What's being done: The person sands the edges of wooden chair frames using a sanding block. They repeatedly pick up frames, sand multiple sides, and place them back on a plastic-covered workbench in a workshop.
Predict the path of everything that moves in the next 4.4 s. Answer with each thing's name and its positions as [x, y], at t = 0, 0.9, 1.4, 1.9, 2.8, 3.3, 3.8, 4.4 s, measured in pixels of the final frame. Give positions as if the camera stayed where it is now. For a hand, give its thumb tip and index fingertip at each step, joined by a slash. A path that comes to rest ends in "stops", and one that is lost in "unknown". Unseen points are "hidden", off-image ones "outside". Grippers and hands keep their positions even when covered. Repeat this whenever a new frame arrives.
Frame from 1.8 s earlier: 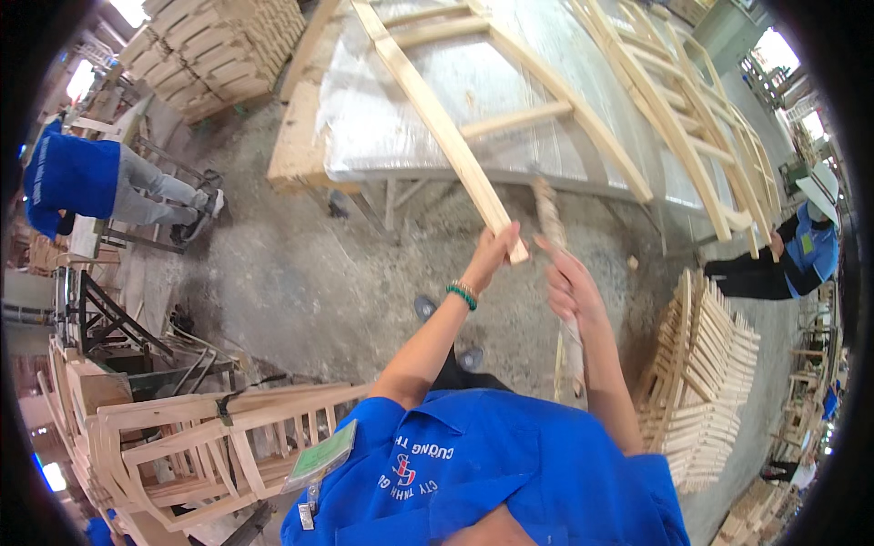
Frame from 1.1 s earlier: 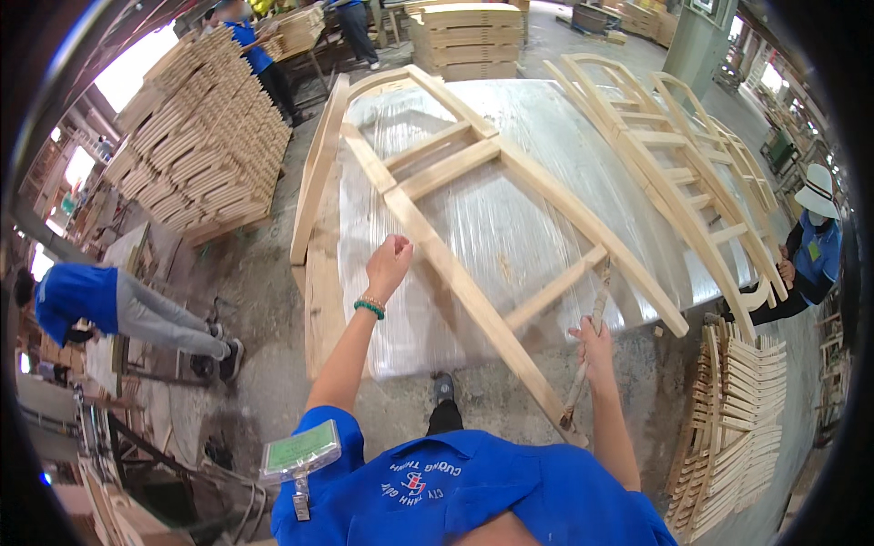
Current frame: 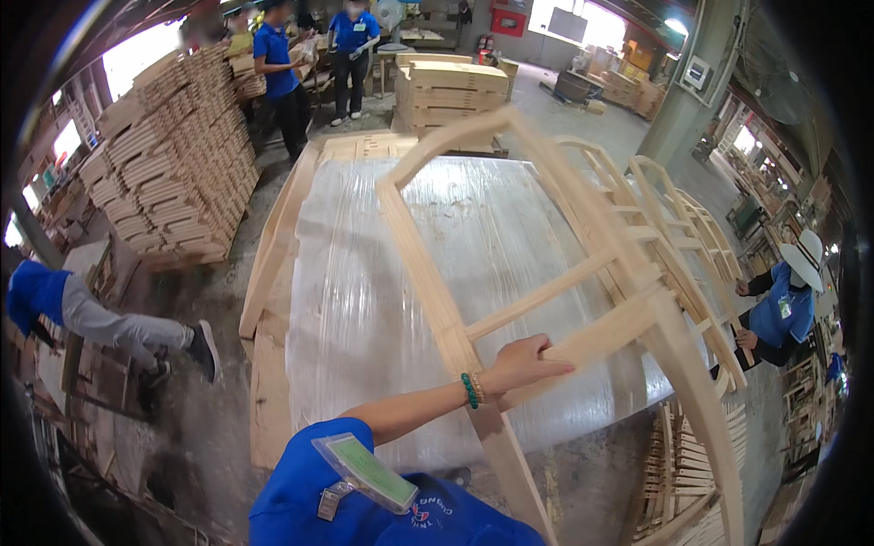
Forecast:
wooden chair back frame: [587, 344] [397, 461] [390, 403] [403, 400] [408, 408] [407, 405] [407, 407] [398, 408]
long cloth-wrapped scraper blade: hidden [599, 305] [585, 384] [542, 445] [489, 463] [490, 455] [489, 450] [477, 444]
left hand: [571, 370]/[546, 358] [379, 460]/[385, 453] [379, 402]/[383, 406] [366, 393]/[354, 383] [452, 388]/[442, 371] stops
right hand: [646, 524]/[644, 514] [586, 290]/[584, 272] [582, 381]/[577, 377] [544, 441]/[530, 436] [497, 435]/[485, 421] [494, 426]/[486, 412] [495, 416]/[486, 402] [483, 413]/[479, 396]

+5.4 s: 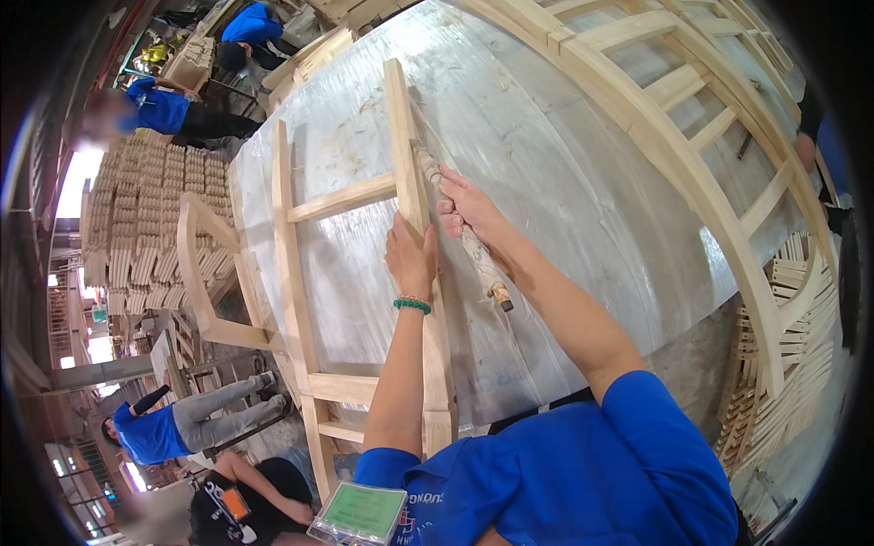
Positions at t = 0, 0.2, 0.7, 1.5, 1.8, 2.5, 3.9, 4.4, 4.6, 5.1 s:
long cloth-wrapped scraper blade: [460, 225] [457, 220] [451, 208] [434, 198] [449, 207] [451, 195] [427, 219] [417, 225] [416, 223] [427, 230]
left hand: [431, 229]/[395, 214] [427, 227]/[392, 210] [430, 229]/[395, 211] [429, 227]/[394, 208] [427, 229]/[393, 210] [430, 229]/[395, 210] [308, 265]/[287, 263] stops
right hand: [441, 180]/[439, 167] [435, 179]/[435, 161] [427, 165]/[431, 151] [419, 152]/[424, 137] [431, 164]/[435, 151] [425, 151]/[427, 141] [398, 214]/[392, 200] [390, 218]/[387, 204] [389, 218]/[385, 205] [401, 227]/[396, 210]

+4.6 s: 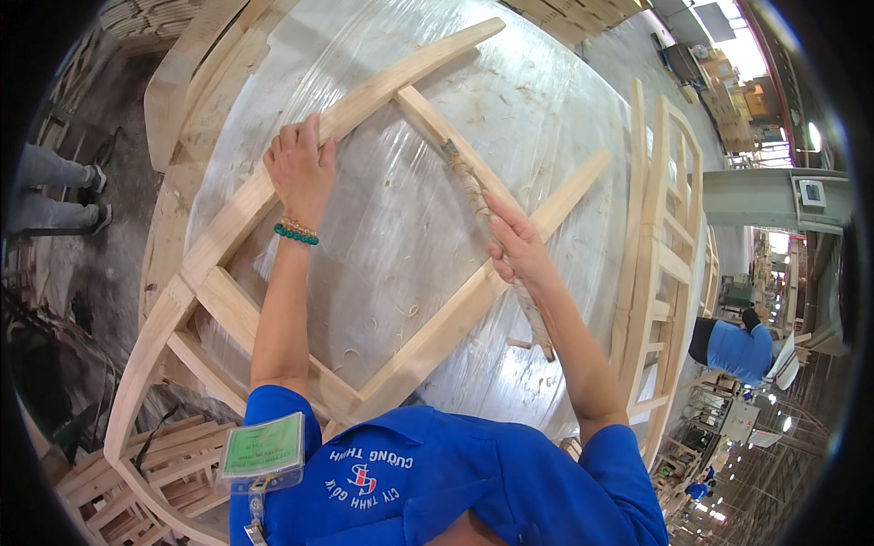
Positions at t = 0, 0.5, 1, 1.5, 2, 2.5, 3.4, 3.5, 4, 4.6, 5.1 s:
wooden chair back frame: [251, 321] [251, 320] [253, 320] [252, 322] [285, 346] [279, 313] [458, 385] [472, 409] [471, 417] [478, 331] [462, 310]
long cloth-wrapped scraper blade: [503, 246] [511, 264] [519, 254] [519, 242] [512, 320] [495, 404] [529, 519] [536, 528] [525, 516] [512, 526] [529, 486]
left hand: [330, 140]/[316, 114] [334, 138]/[318, 112] [333, 139]/[319, 112] [331, 139]/[317, 113] [286, 182]/[271, 151] [139, 391]/[112, 373] [315, 471]/[296, 434] [358, 483]/[335, 447] [385, 473]/[356, 445] [565, 308]/[547, 250] [557, 221]/[540, 165]
right hand: [492, 218]/[484, 195] [499, 240]/[493, 213] [508, 233]/[502, 208] [501, 220]/[493, 198] [508, 309]/[500, 279] [492, 397]/[486, 366] [540, 519]/[546, 489] [545, 533]/[553, 502] [536, 517]/[547, 483] [518, 525]/[543, 502] [535, 489]/[551, 465]

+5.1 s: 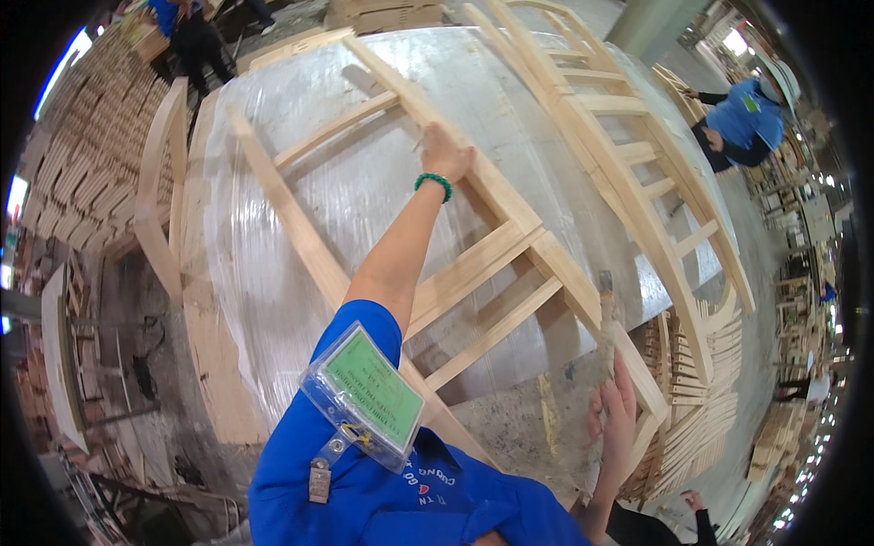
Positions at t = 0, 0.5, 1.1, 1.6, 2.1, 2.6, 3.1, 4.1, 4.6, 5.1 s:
wooden chair back frame: [464, 270] [452, 291] [444, 296] [457, 288] [459, 289] [466, 297] [457, 294] [458, 286] [466, 283] [473, 274]
long cloth-wrapped scraper blade: [605, 389] [474, 339] [403, 401] [394, 406] [400, 392] [406, 390] [396, 378] [386, 372] [420, 315] [399, 285]
left hand: [483, 153]/[443, 125] [427, 356]/[397, 320] [410, 380]/[393, 352] [409, 368]/[406, 347] [395, 354]/[401, 341] [415, 372]/[410, 349] [407, 368]/[401, 345] [391, 360]/[401, 340] [381, 307]/[340, 286] [385, 289]/[330, 264]
right hand: [610, 387]/[618, 356] [474, 330]/[471, 300] [388, 388]/[393, 355] [369, 380]/[384, 344] [373, 365]/[384, 332] [377, 362]/[389, 329] [369, 349]/[378, 319] [355, 340]/[368, 309] [408, 301]/[405, 279] [392, 267]/[383, 258]

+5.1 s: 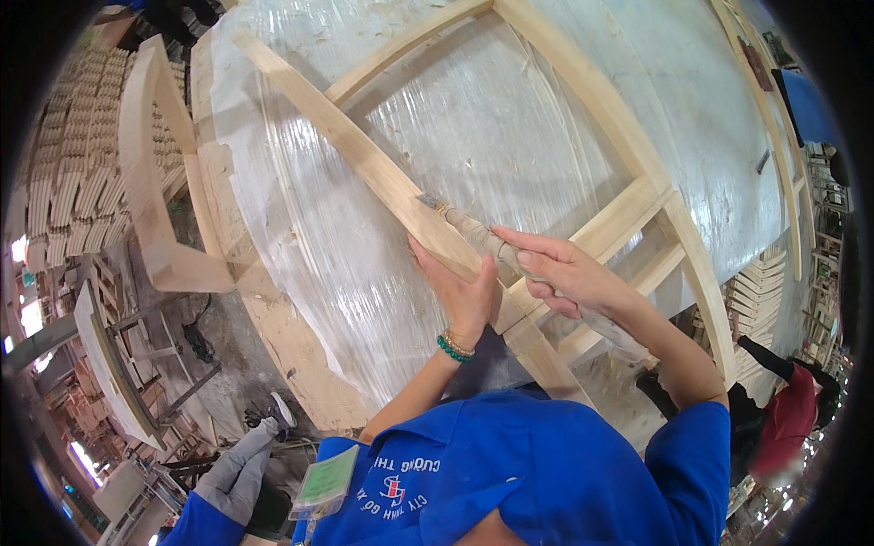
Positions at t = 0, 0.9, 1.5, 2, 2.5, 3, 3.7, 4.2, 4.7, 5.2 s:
wooden chair back frame: [598, 239] [599, 239] [603, 235] [598, 237] [565, 265] [594, 247] [590, 246] [585, 252] [584, 254] [574, 255]
long cloth-wrapped scraper blade: [533, 276] [518, 255] [524, 246] [500, 251] [477, 175] [349, 181] [339, 176] [351, 206] [337, 198] [346, 216]
left hand: [491, 256]/[411, 234] [492, 267]/[412, 243] [493, 263]/[414, 237] [493, 263]/[416, 238] [421, 164]/[344, 153] [423, 159]/[392, 150] [413, 157]/[397, 157] [416, 167]/[379, 162] [418, 156]/[362, 156] [416, 167]/[355, 163]
right hand: [524, 257]/[499, 233] [515, 244]/[488, 222] [522, 234]/[492, 215] [488, 232]/[464, 209] [455, 138]/[432, 140] [309, 147]/[323, 115] [293, 143]/[301, 114] [311, 165]/[326, 135] [299, 151]/[309, 128] [305, 176]/[313, 143]

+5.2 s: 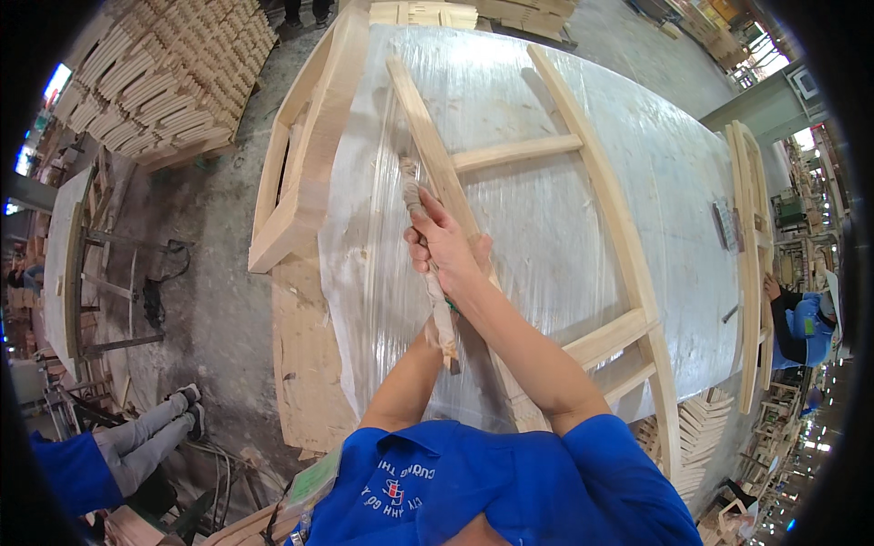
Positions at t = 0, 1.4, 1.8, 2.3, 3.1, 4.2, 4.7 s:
wooden chair back frame: [584, 351] [585, 354] hidden hidden hidden hidden [605, 345]
long cloth-wrapped scraper blade: [427, 259] [427, 240] [436, 235] [440, 223] [432, 236] [442, 240] [439, 193]
right hand: [417, 209]/[424, 186] [412, 193]/[423, 174] [427, 186]/[435, 169] [429, 187]/[436, 165] [422, 190]/[432, 173] [427, 192]/[434, 174] [434, 148]/[446, 133]

